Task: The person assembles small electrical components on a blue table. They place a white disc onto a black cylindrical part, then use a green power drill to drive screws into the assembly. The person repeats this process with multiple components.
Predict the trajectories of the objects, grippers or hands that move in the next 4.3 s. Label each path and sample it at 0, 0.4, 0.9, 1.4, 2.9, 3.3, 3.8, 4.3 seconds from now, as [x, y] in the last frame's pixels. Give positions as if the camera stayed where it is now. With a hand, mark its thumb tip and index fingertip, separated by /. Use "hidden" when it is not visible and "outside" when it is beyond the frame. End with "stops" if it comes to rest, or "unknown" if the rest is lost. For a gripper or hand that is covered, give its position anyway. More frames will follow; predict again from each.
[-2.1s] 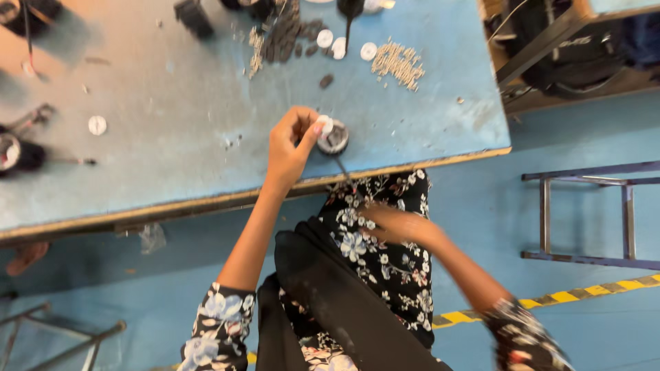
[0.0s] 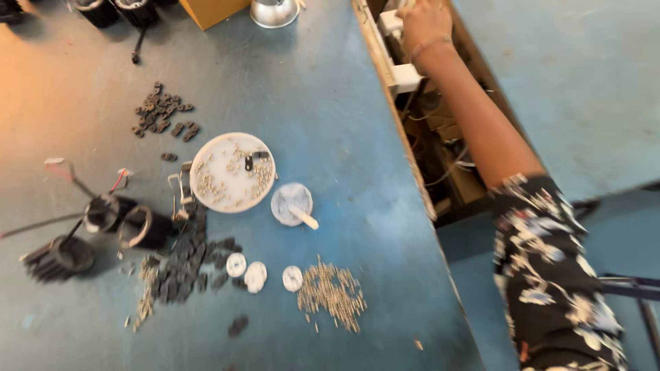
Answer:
white LED disc: hidden [259, 277] [285, 313] [305, 344] outside [314, 368] [314, 368] outside
left hand: [229, 337]/[231, 333] [248, 286]/[247, 279] [281, 307]/[283, 294] [295, 344]/[300, 329] outside/[309, 357] outside/[307, 362] [311, 365]/[304, 342] [310, 368]/[302, 327]

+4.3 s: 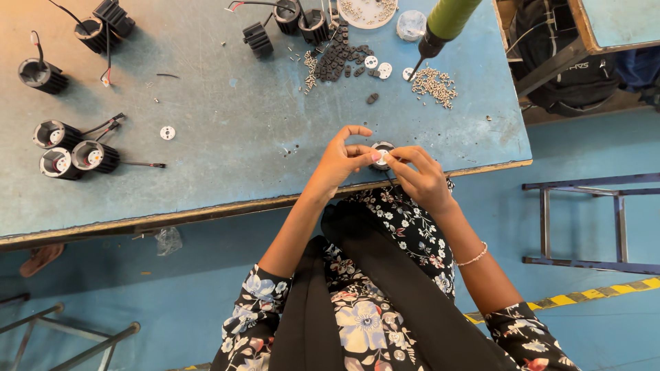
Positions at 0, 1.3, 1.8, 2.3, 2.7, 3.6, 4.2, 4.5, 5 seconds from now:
white LED disc: [382, 157] [387, 144] [382, 139] stops
left hand: [376, 155]/[368, 136] [380, 148]/[383, 141] [376, 144]/[378, 137] stops
right hand: [392, 164]/[386, 155] [391, 147]/[391, 144] [378, 165]/[383, 128] [437, 62]/[446, 44] [433, 20]/[432, 20] [431, 16]/[426, 20] [438, 15]/[433, 18] [439, 21]/[433, 24] [436, 27]/[430, 31]

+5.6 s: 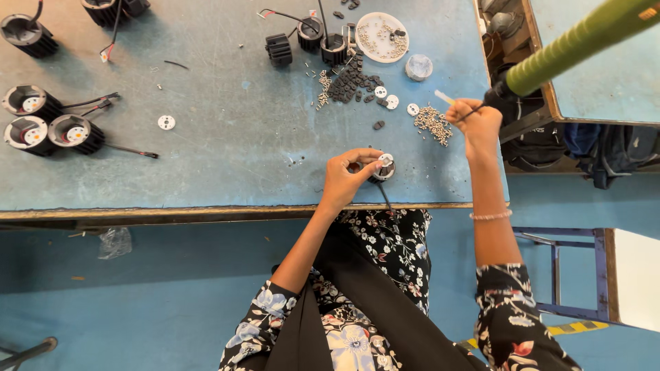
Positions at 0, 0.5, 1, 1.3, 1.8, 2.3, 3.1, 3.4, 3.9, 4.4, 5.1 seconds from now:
small wooden paste spatula: [444, 98] [417, 162] [393, 167] [389, 169] [390, 168] [393, 164] [390, 169] [387, 170] [392, 165] [390, 170] [397, 158]
right hand: [459, 102]/[455, 103] [435, 174]/[434, 168] [402, 178]/[405, 175] [395, 184]/[398, 177] [401, 183]/[401, 175] [407, 171]/[407, 167] [400, 179]/[401, 173] [400, 184]/[401, 178] [403, 177]/[405, 172] [402, 186]/[402, 179] [417, 167]/[412, 165]

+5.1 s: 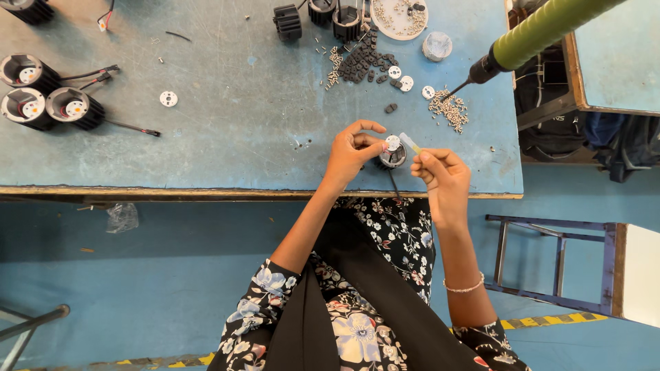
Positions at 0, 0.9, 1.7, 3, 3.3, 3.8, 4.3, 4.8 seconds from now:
white LED disc: [392, 143] [387, 144] [389, 147] [387, 144] [387, 144] [385, 149] [389, 155] [387, 156]
small wooden paste spatula: [409, 143] [450, 55] stops
left hand: [384, 145]/[382, 132] [378, 147]/[376, 137] [378, 153]/[378, 143] [383, 148]/[377, 144] [381, 147]/[376, 144] [386, 167]/[385, 146] [382, 178]/[388, 156] [383, 175]/[388, 155]
right hand: [429, 154]/[425, 152] [531, 115]/[526, 111] [402, 150]/[397, 143] [396, 146]/[394, 142] [394, 143]/[391, 143] [391, 146]/[390, 150] [393, 153]/[397, 155] [395, 151]/[397, 153]

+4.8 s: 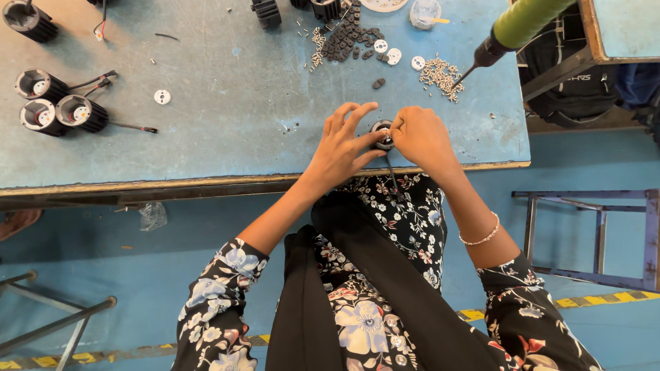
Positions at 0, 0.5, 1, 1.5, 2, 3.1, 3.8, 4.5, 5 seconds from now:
white LED disc: [385, 135] [382, 135] [382, 134] [383, 137] [381, 132] [378, 149] stops
black cylindrical housing with cable: [384, 137] [384, 137] [384, 137] [385, 138] [382, 133] [380, 151] stops
left hand: [381, 155]/[383, 134] [378, 157]/[379, 134] [376, 155]/[378, 132] [378, 157]/[379, 134] [385, 155]/[378, 132] [381, 168]/[377, 153] [376, 168]/[375, 153] [377, 164]/[375, 143] [380, 166]/[374, 151]
right hand: [394, 129]/[397, 132] [391, 127]/[393, 123] [389, 133]/[384, 127] [395, 150]/[388, 119] [390, 162]/[391, 149] [381, 169]/[381, 134] stops

